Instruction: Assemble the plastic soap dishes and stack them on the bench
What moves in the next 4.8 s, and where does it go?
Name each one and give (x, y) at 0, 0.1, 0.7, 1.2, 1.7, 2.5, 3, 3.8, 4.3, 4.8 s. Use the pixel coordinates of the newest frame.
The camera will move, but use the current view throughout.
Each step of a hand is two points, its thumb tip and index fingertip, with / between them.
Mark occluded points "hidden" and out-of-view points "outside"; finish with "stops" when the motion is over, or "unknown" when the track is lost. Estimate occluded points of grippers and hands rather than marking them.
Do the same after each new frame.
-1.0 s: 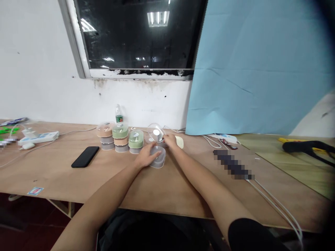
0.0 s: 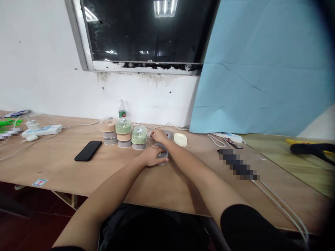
gray soap dish base: (162, 156) (162, 157) (162, 156) (162, 155) (162, 155) (162, 154) (161, 145) (164, 142) (159, 137) (163, 142)
cream soap dish drain tray: hidden hidden hidden hidden hidden hidden hidden (166, 145) (185, 130) (183, 133)
left hand: (168, 161)/(166, 152) (168, 161)/(166, 152) (169, 162)/(167, 153) (169, 163)/(167, 153) (169, 165)/(167, 153) (167, 166)/(165, 150) (163, 147)/(161, 142) (161, 140)/(158, 148) (156, 137)/(158, 141) (164, 146)/(165, 144)
right hand: (152, 135)/(151, 135) (151, 136)/(151, 135) (151, 136)/(152, 136) (150, 136)/(151, 137) (152, 137)/(154, 137) (159, 135)/(159, 131) (171, 144)/(169, 139) (172, 144)/(171, 143) (190, 139)/(192, 135) unknown

